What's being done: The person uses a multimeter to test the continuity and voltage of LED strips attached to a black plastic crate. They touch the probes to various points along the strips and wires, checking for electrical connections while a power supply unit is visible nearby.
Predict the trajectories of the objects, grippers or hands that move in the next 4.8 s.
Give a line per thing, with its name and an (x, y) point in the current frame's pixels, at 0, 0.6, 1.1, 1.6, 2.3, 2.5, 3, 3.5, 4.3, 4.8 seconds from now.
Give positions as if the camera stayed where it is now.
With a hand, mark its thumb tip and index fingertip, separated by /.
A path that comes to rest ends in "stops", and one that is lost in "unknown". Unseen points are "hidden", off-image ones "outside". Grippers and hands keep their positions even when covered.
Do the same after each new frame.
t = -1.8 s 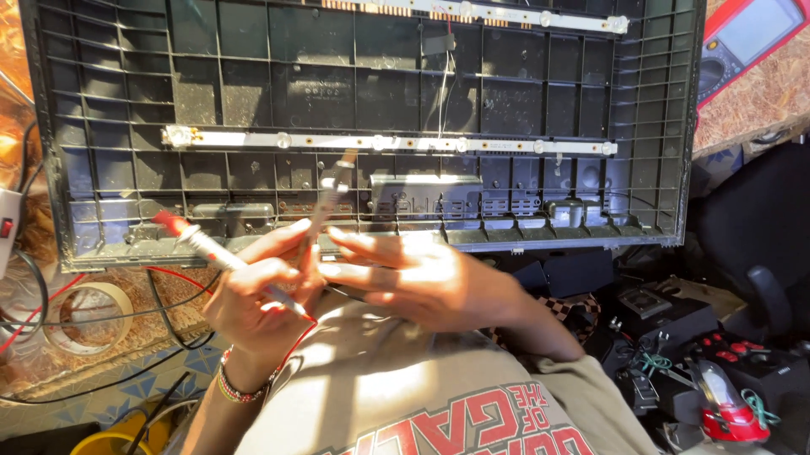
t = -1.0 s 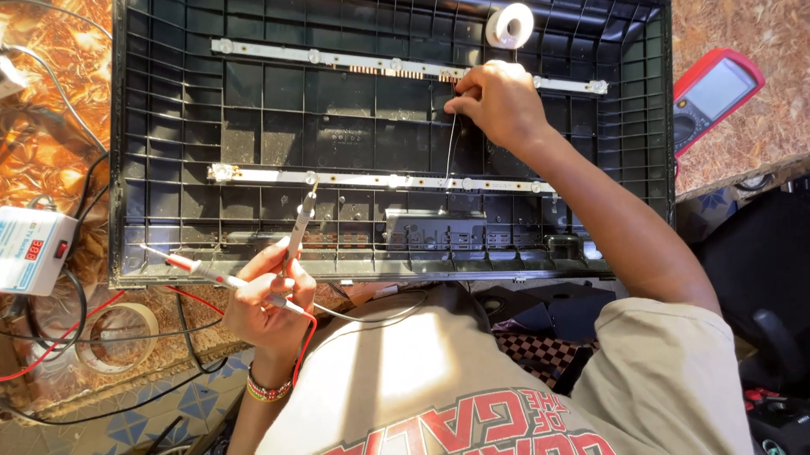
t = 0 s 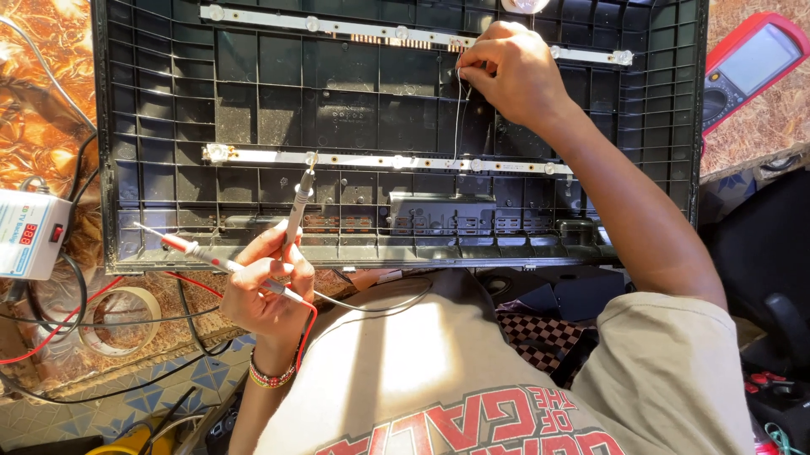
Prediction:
red-tipped test probe: (221, 262) (225, 263) (227, 262) (361, 258) (258, 237) (272, 217) (357, 145) (385, 146) (407, 164) (412, 165)
black-tipped test probe: (299, 210) (304, 207) (305, 207) (469, 213) (444, 73) (450, 81) (461, 87) (465, 96) (465, 102) (463, 103)
twisted red and white wire with connector: (461, 68) (478, 61) (491, 66) (472, 101) (493, 79) (494, 73) (469, 80) (487, 68) (496, 70) (494, 72)
left hand: (289, 249)/(281, 267) (293, 250)/(283, 267) (294, 251)/(282, 269) (412, 277)/(412, 276) (276, 273)/(271, 227) (287, 219)/(278, 194) (378, 125)/(369, 113) (404, 124)/(397, 129) (419, 143)/(405, 143) (422, 146)/(408, 142)
right hand: (462, 68)/(464, 64) (472, 43)/(469, 62) (502, 122)/(481, 69) (436, 248)/(432, 229) (425, 78)/(427, 80) (427, 87)/(429, 82) (440, 110)/(438, 96) (455, 107)/(445, 101) (455, 113)/(442, 107) (454, 115)/(440, 110)

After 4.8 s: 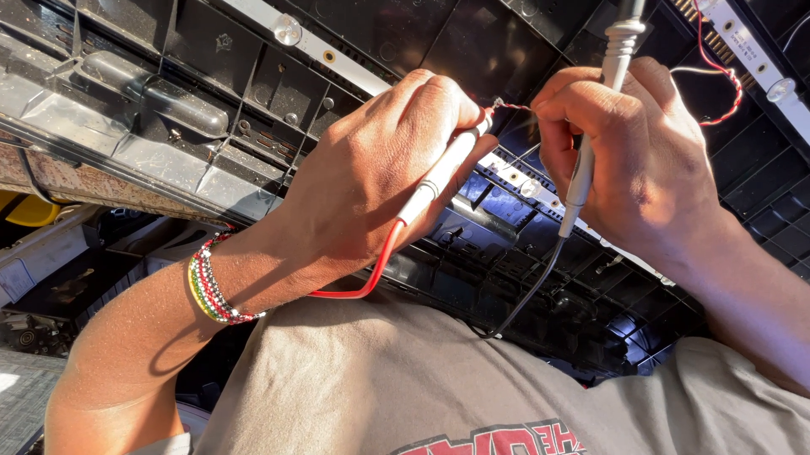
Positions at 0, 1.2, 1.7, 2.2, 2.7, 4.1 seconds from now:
red-tipped test probe: (445, 167) (488, 204) (487, 203) (492, 206) stops
black-tipped test probe: (600, 116) (636, 138) (627, 135) (617, 140) (620, 147) (619, 148)
twisted red and white wire with connector: (706, 121) (708, 53) stops
left hand: (482, 146)/(466, 125) (477, 127)/(481, 152) (477, 131)/(482, 154) (481, 133)/(485, 153) stops
right hand: (568, 111)/(556, 109) (566, 140)/(551, 105) (558, 137)/(550, 105) (552, 142)/(552, 104) (548, 152)/(552, 109) (549, 152)/(553, 109)

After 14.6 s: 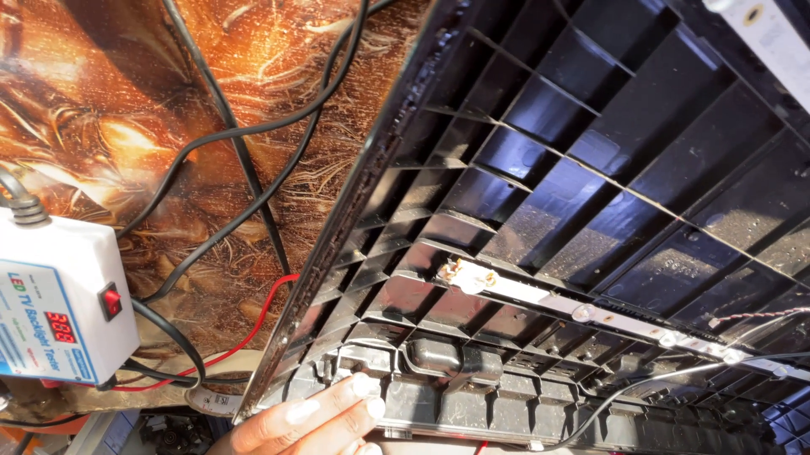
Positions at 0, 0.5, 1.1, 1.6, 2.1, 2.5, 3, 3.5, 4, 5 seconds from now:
black plastic casing with LED strips: (747, 215) (718, 233) (707, 294) stops
left hand: (349, 431)/(350, 390) outside/(322, 375) outside outside outside outside outside stops

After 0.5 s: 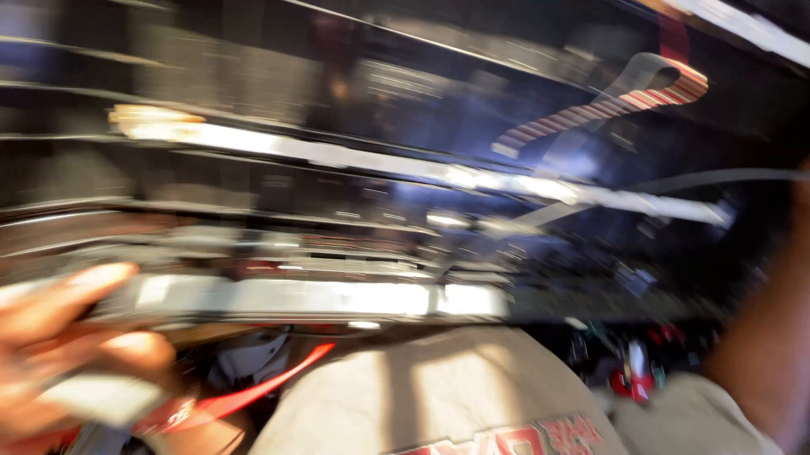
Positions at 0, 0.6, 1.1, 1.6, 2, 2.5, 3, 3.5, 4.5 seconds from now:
red-tipped test probe: (95, 398) (654, 350) (730, 279) (717, 276) (714, 277) (717, 278) stops
black-tipped test probe: hidden outside (792, 291) (779, 286) (772, 287) (773, 287) (774, 287) (772, 290) (754, 286)
black plastic casing with LED strips: (494, 82) (515, 146) stops
left hand: (72, 364)/(109, 288) (659, 333)/(669, 297) (746, 264)/(755, 251) (732, 257)/(743, 245) (728, 257)/(739, 244) stops
right hand: (792, 132)/outside outside (793, 294)/(786, 278) (780, 290)/(773, 275) (769, 290)/(767, 274) (769, 287)/(763, 273) (771, 288)/(763, 273) (769, 290)/(756, 277) (749, 288)/(741, 273)

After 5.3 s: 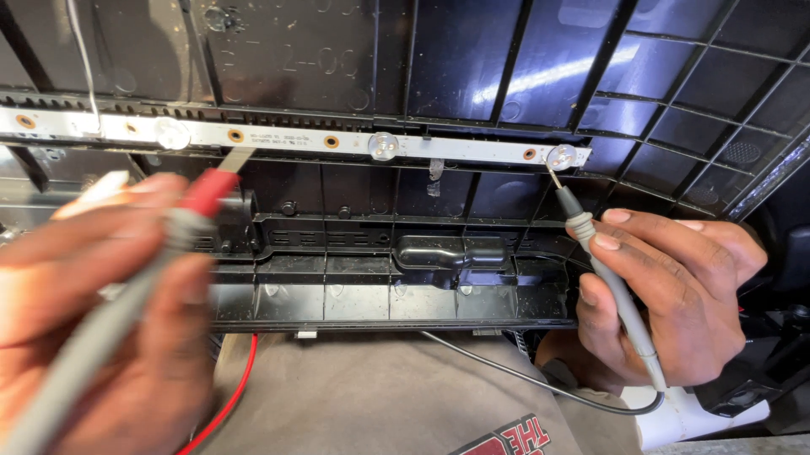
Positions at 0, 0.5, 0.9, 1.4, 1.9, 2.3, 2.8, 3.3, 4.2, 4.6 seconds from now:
red-tipped test probe: (127, 303) (57, 336) (12, 333) (18, 306) (35, 361) outside outside outside outside outside
black-tipped test probe: (610, 276) (615, 282) (625, 265) (622, 276) (619, 279) (628, 205) (603, 277) (602, 275) stops
left hand: (197, 264)/(159, 223) (97, 286)/(59, 269) (35, 268)/outside (36, 261)/outside (60, 303)/(21, 295) outside outside outside outside outside
right hand: (592, 278)/(599, 247) (601, 287)/(612, 241) (610, 278)/(626, 232) (601, 283)/(623, 232) (592, 271)/(599, 235) (633, 214)/(629, 189) (584, 280)/(618, 234) (569, 275)/(613, 226) (566, 270)/(592, 221) (567, 272)/(601, 225)

